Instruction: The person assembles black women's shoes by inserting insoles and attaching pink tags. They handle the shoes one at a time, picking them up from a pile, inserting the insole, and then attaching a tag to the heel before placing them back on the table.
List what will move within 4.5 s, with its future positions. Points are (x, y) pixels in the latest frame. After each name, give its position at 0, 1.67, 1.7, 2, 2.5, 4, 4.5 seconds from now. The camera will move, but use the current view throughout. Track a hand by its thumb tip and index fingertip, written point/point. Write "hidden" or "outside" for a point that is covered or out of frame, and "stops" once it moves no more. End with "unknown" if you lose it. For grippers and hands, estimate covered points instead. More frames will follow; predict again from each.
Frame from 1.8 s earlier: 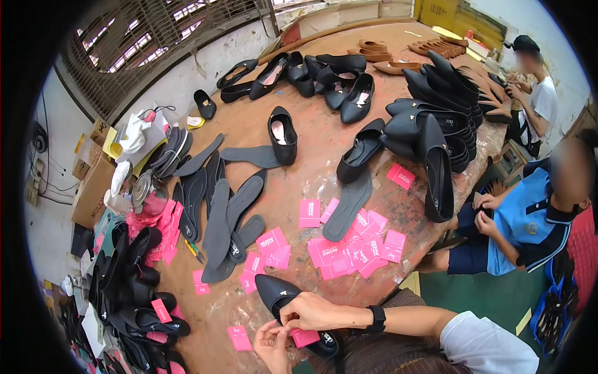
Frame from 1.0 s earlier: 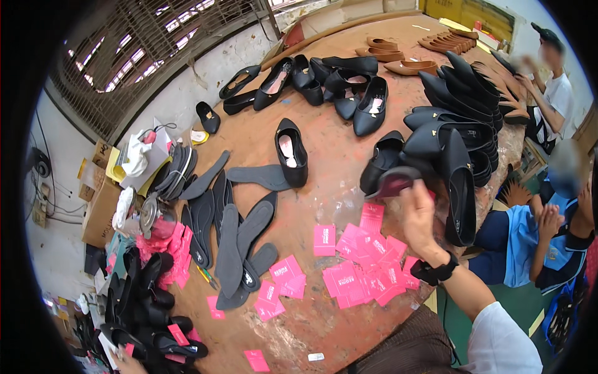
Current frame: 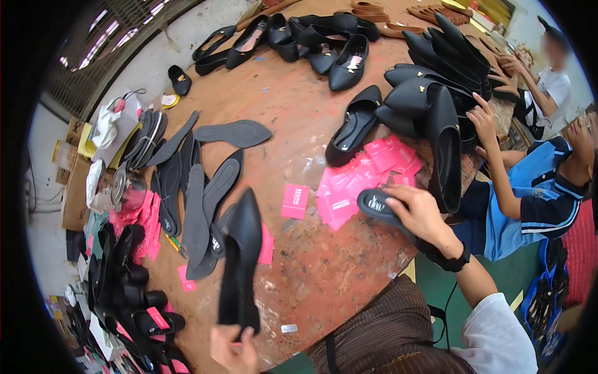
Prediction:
dark gray insole: (391, 210) (302, 308) (302, 308) (292, 295) (328, 308) hidden hidden
black pointed shoe: (240, 262) (285, 310) (284, 311) (290, 317) (299, 289) (293, 281) (291, 280)
left hand: (245, 329)/(236, 324) (275, 345)/(265, 335) (274, 345)/(265, 336) (324, 345)/(290, 333) (353, 333)/(346, 325) (349, 328)/(336, 319) (350, 333)/(340, 326)
right hand: (390, 202)/(387, 190) (295, 345)/(280, 339) (295, 343)/(281, 337) (298, 306)/(286, 301) (341, 327)/(325, 319) (297, 287)/(289, 268) (297, 289)/(291, 272)

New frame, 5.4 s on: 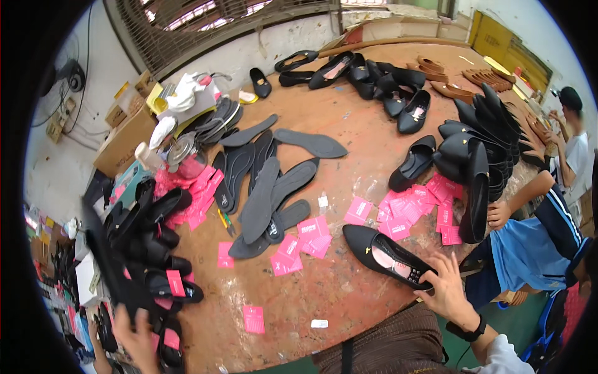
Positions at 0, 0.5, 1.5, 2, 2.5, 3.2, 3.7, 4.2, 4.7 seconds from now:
black pointed shoe: (388, 257) (352, 224) (275, 165) stops
black pointed shoe: (404, 75) (404, 75) (404, 75) (404, 75) (404, 75) (404, 75) (404, 75) (404, 75) (404, 102)
black pointed shoe: hidden (410, 81) (392, 92) (393, 101) (347, 135) stops
black pointed shoe: hidden hidden hidden (395, 84) (388, 91) (359, 112) stops
black pointed shoe: (360, 71) (360, 71) (360, 71) (360, 71) (360, 71) (356, 70) (343, 74) stops
left hand: (136, 314)/(118, 303) (118, 287)/(103, 290) (303, 321)/(279, 306) (303, 329)/(285, 318) (303, 326)/(282, 312) (309, 304)/(290, 289) (316, 296)/(295, 283) (312, 305)/(290, 292) (306, 330)/(286, 317)
right hand: (418, 294)/(425, 282) (397, 254)/(399, 249) (391, 104)/(402, 95) (392, 109)/(392, 105) (384, 112)/(381, 108) (362, 81)/(378, 69) (368, 86)/(378, 73) (324, 127)/(322, 129) (409, 105)/(411, 104)

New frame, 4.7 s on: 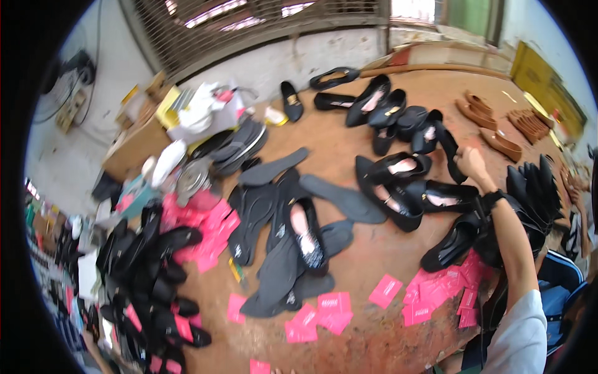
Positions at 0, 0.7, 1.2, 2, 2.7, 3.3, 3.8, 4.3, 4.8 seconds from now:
black pointed shoe: (450, 152) (371, 272) stops
black pointed shoe: (442, 196) (442, 196) (442, 196) (434, 193) (446, 297) (349, 373) (359, 368) (347, 371) (374, 342)
dark gray insole: (278, 271) (270, 324) (389, 345) (446, 352) (465, 344) outside outside (364, 366) outside
left hand: outside/(292, 372) (255, 338)/(240, 322) outside (434, 221)/(433, 201) (416, 367)/(408, 358) outside outside outside outside
right hand: (456, 157)/(457, 156) (365, 333)/(349, 329) (400, 357)/(381, 330) (453, 341)/(439, 329) (479, 339)/(454, 323) outside outside outside outside

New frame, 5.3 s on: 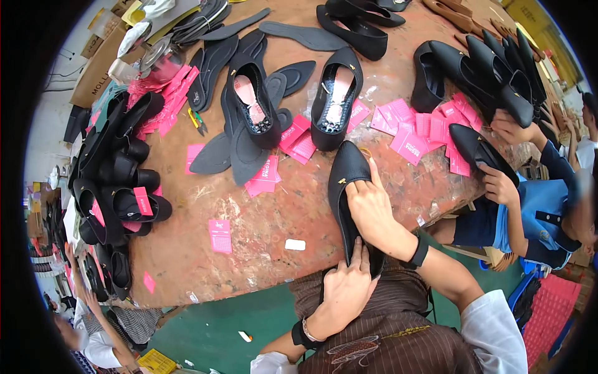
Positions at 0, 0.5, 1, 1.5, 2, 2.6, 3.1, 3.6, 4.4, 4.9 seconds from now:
black pointed shoe: (336, 99) (336, 99) (336, 99) (336, 99) (336, 99) (333, 217) (317, 227) (333, 214) (342, 200) (348, 199)
black pointed shoe: (352, 204) (358, 200) (347, 213) (115, 224) (133, 233) stops
dark gray insole: (304, 36) (304, 36) (304, 36) (291, 40) (289, 61) (447, 147) (342, 214) (347, 221) (347, 213) (347, 208)
left hand: (375, 278)/(362, 250) (375, 282)/(363, 259) (348, 299)/(344, 281) (102, 237)/(89, 226) (343, 158)/(335, 137) (301, 279)/(298, 272) (324, 276)/(253, 250) (309, 272)/(285, 243) (372, 276)/(360, 258) (373, 276)/(364, 260)
right hand: (355, 211)/(351, 181) (357, 211)/(356, 193) (345, 220)/(338, 209) (296, 41)/(300, 33) (296, 48)/(296, 39) (472, 121)/(426, 94) (321, 259)/(309, 252) (311, 269)/(292, 261) (349, 219)/(346, 199) (358, 225)/(351, 196)

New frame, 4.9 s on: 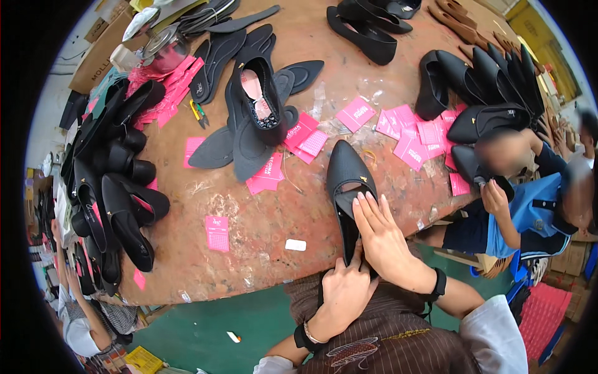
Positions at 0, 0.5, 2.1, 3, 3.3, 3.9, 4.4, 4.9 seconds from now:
dark gray insole: (350, 208) hidden (354, 238) (355, 239) (355, 239) hidden hidden hidden
pink tag: hidden hidden (395, 176) (395, 176) (395, 176) (400, 195) (368, 229) (364, 231)
left hand: (373, 277)/(364, 260) (374, 273)/(363, 258) (336, 234)/(329, 211) (334, 227)/(331, 212) (332, 222)/(330, 217) (333, 217)/(329, 214) (330, 214)/(334, 203) (346, 216)/(342, 193)
right hand: (361, 225)/(356, 195) (354, 218)/(346, 184) (354, 217)/(359, 213) (348, 213)/(347, 211) (347, 216)/(346, 215) (350, 218)/(348, 214) (351, 217)/(343, 209) (352, 211)/(351, 208)

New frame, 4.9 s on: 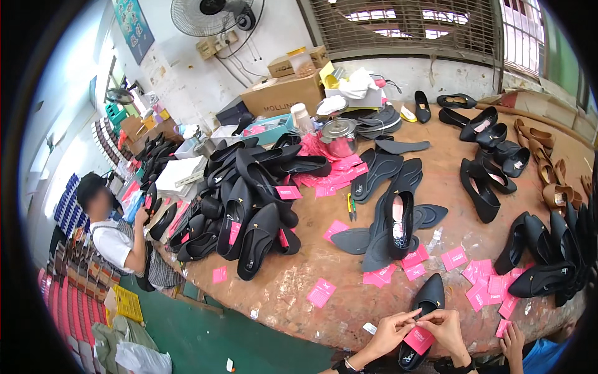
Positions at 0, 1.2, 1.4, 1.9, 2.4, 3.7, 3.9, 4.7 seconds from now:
black pointed shoe: (401, 217) (401, 217) (401, 217) (401, 217) (401, 217) (413, 153) (420, 150) (419, 179)
black pointed shoe: (478, 191) (478, 191) (478, 191) (478, 191) (478, 191) (474, 190) (486, 192) (401, 277)
black pointed shoe: (492, 174) (492, 174) (492, 174) (492, 174) (492, 174) (503, 188) (513, 193) (436, 294)
dark gray insole: (378, 249) (378, 249) (378, 249) (378, 249) (378, 249) (378, 249) (378, 249) (376, 309)
pink tag: (420, 339) (417, 335) (420, 332) (429, 338) (435, 329) hidden hidden hidden
left hand: (413, 324)/(419, 308) (411, 318)/(413, 305) (413, 320)/(414, 305) (414, 323)/(413, 315) (409, 328)/(410, 314) (399, 198)/(394, 190) (402, 196)/(397, 177) (377, 321)/(373, 305)
right hand: (420, 322)/(420, 320) (418, 318)/(415, 316) (420, 317)/(417, 314) (420, 323)/(418, 320) (457, 283)/(455, 278) (486, 211)/(491, 204) (492, 220)/(501, 212) (407, 331)/(420, 301)

